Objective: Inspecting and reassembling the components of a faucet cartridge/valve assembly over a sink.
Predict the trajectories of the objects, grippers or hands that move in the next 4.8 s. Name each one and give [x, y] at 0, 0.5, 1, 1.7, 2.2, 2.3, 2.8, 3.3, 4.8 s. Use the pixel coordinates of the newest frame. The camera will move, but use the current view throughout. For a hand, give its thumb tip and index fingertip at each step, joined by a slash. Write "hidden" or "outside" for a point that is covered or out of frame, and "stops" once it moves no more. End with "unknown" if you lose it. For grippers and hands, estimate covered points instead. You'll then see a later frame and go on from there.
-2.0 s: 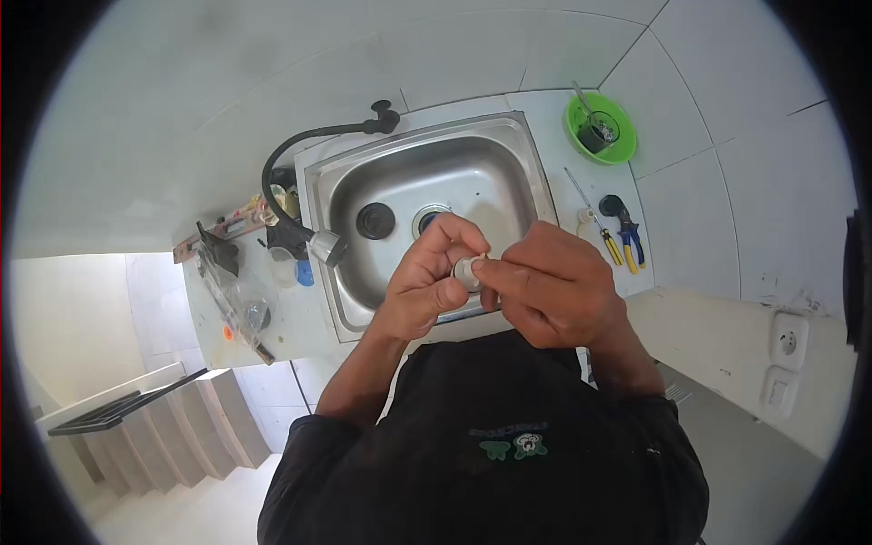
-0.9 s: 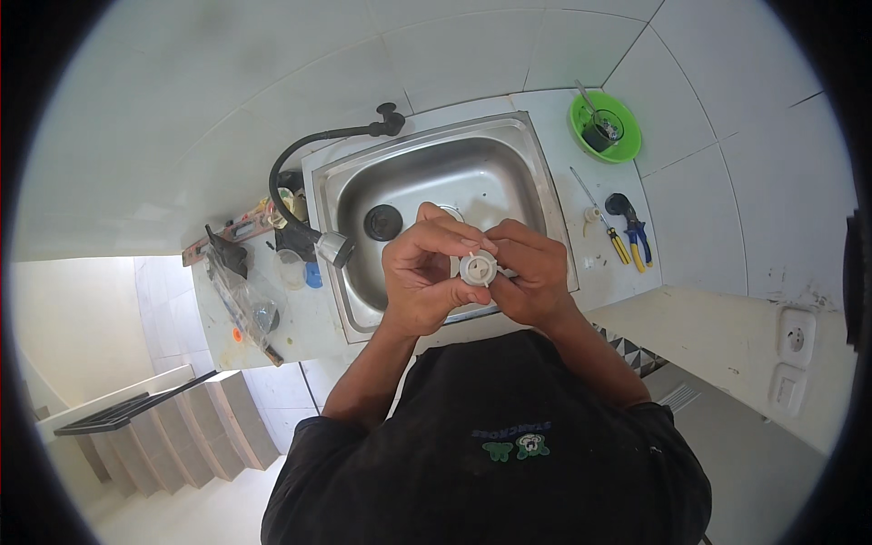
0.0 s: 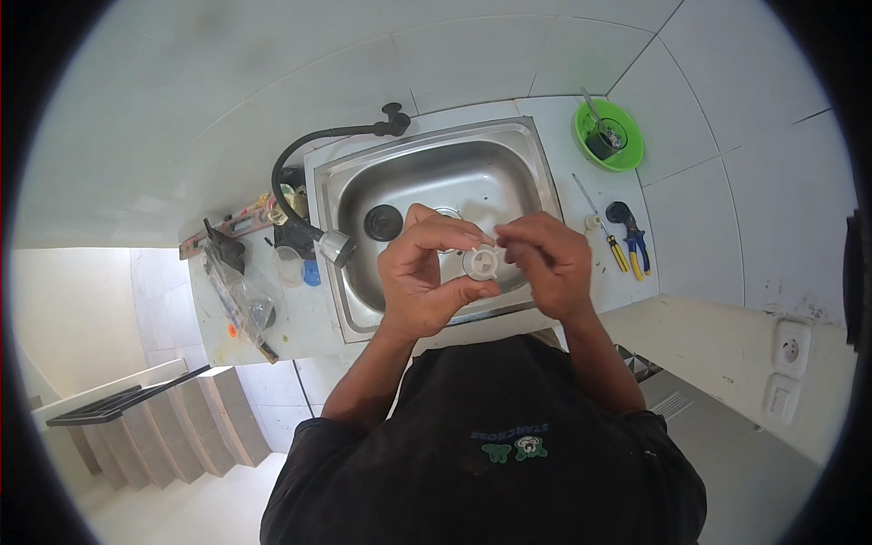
white plastic faucet cartridge: [481, 263] [479, 252] [482, 253] [478, 254] [489, 266] [492, 265] [488, 269] [489, 275] [491, 279]
small white ceramic valve disc: hidden [536, 243] [528, 244] [524, 255] [518, 262] [521, 259] [505, 258] [503, 270] [522, 267]
left hand: [498, 296]/[475, 245] [489, 280]/[462, 221] [493, 284]/[483, 233] [478, 279]/[485, 230] [491, 289]/[491, 240] [495, 290]/[493, 242] [486, 294]/[486, 246] [487, 300]/[486, 253] [482, 303]/[491, 261]
right hand: [506, 253]/[502, 239] [536, 256]/[538, 228] [534, 258]/[528, 228] [534, 260]/[529, 246] [528, 273]/[525, 249] [535, 268]/[522, 243] [518, 267]/[521, 254] [518, 282]/[521, 271] [541, 272]/[537, 258]

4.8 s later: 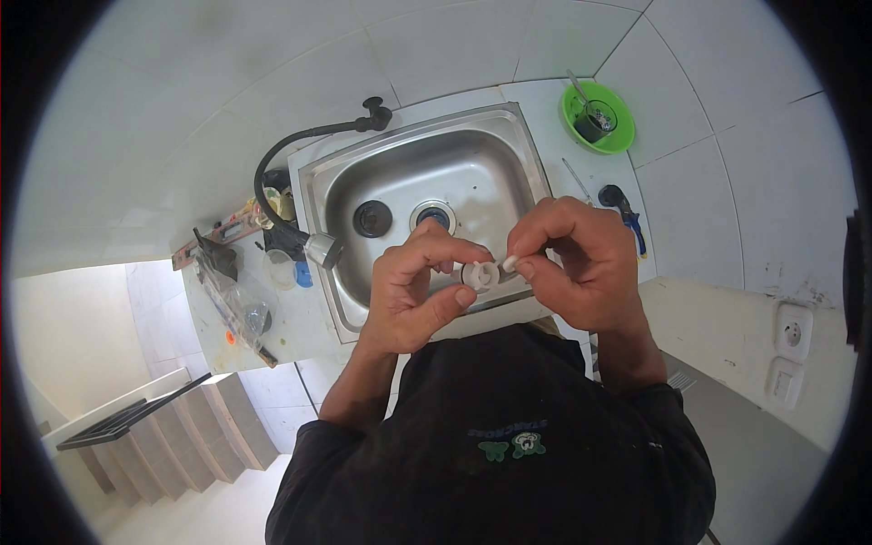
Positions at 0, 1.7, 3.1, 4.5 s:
white plastic faucet cartridge: [480, 277] [476, 270] [472, 270] [459, 266]
small white ceramic valve disc: [511, 263] [495, 265] [487, 268] [465, 262]
left hand: [471, 302]/[479, 257] [478, 295]/[482, 253] [475, 295]/[475, 253] [447, 286]/[455, 249]
right hand: [531, 267]/[526, 253] [511, 273]/[510, 259] [509, 274]/[502, 255] [496, 277]/[486, 262]

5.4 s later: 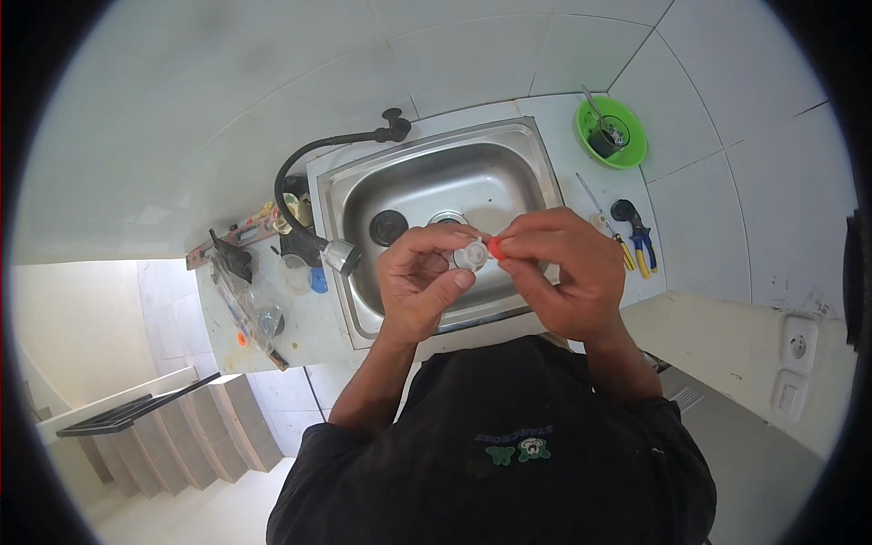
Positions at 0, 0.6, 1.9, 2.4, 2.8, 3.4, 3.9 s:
white plastic faucet cartridge: [470, 256] [483, 258] [500, 251] [502, 245] [487, 255] [460, 251] [450, 238]
red rubber seal ring: [496, 248] [494, 251] [517, 242] [518, 234] [491, 240] [456, 238] [437, 228]
left hand: [467, 279]/[460, 241] [485, 278]/[477, 240] [480, 271]/[468, 260] [484, 274]/[469, 259] [494, 282]/[482, 229] [474, 268]/[447, 236] [463, 254]/[433, 228]
right hand: [511, 256]/[509, 242] [507, 266]/[497, 248] [521, 261]/[523, 242] [523, 256]/[522, 235] [514, 257]/[504, 237] [482, 295]/[506, 254] [478, 275]/[485, 254]

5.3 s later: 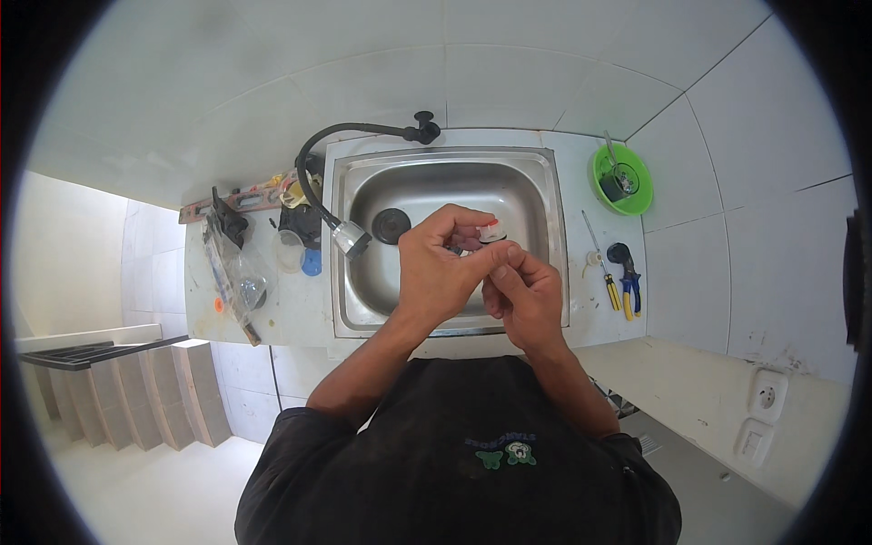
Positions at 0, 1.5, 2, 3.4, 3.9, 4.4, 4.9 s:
white plastic faucet cartridge: [492, 234] [487, 236] [471, 191] [450, 141] stops
red rubber seal ring: [489, 223] [481, 225] [463, 188] [442, 140] [442, 138] [443, 136] hidden
left hand: [507, 249]/[488, 224] [484, 250]/[481, 224] [470, 208]/[463, 183] [409, 131]/[402, 132] [403, 132]/[396, 131] [420, 147]/[395, 127] [407, 158]/[392, 129]
right hand: [499, 264]/[490, 271] [503, 248]/[489, 244] [483, 196]/[479, 189] [462, 144]/[457, 140] [456, 143]/[451, 137] stops

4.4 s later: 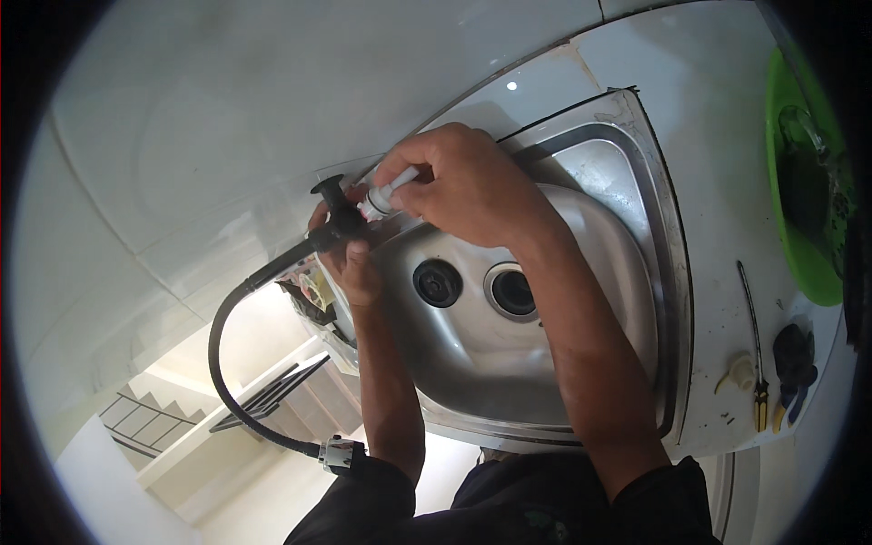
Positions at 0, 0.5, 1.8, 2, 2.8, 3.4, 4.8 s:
white plastic faucet cartridge: [379, 200] [373, 206] [367, 207] [368, 204] [358, 211] [349, 217] [349, 220]
left hand: [352, 245]/[327, 196] [367, 237]/[322, 209] [373, 236]/[333, 214] [375, 239]/[334, 216] [370, 239]/[332, 214] [373, 237]/[334, 211] [377, 233]/[341, 212]
right hand: [398, 193]/[388, 179] [395, 199]/[381, 188] [389, 205]/[374, 189] [395, 200]/[380, 185] [381, 209]/[369, 196] [370, 215]/[360, 202] [368, 218]/[359, 211]

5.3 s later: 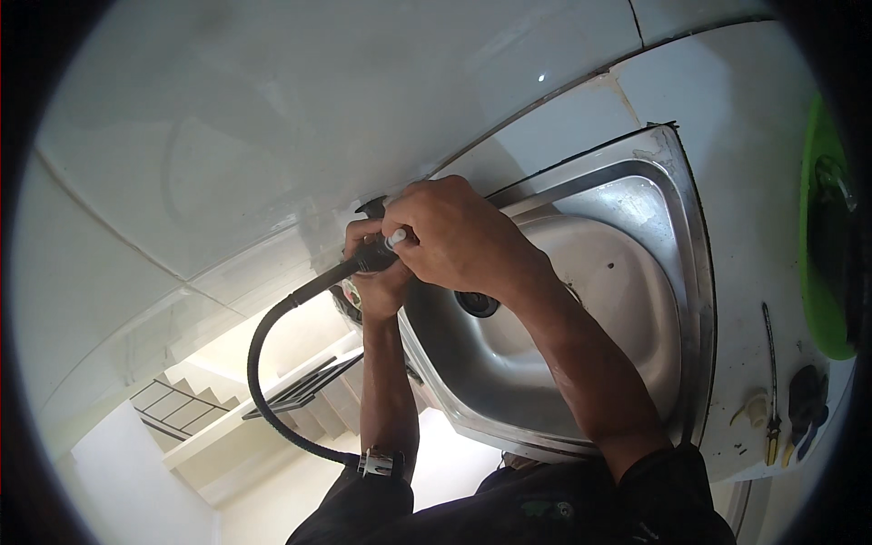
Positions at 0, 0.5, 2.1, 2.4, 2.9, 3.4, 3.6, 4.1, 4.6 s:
white plastic faucet cartridge: [392, 240] [393, 238] [416, 223] [429, 217] [443, 208] [416, 221] [411, 223] stops
left hand: [419, 248]/[383, 229] [414, 243]/[383, 228] [438, 239]/[403, 209] [443, 243]/[412, 210] [449, 232]/[416, 201] [445, 234]/[413, 201] [442, 239]/[412, 204] stops
right hand: [408, 241]/[405, 235] [409, 242]/[406, 234] [407, 196]/[417, 194] [404, 185]/[404, 198] [415, 172]/[416, 183] [424, 220]/[426, 197] [421, 231]/[413, 209] [416, 230]/[413, 214] [417, 229]/[412, 217]

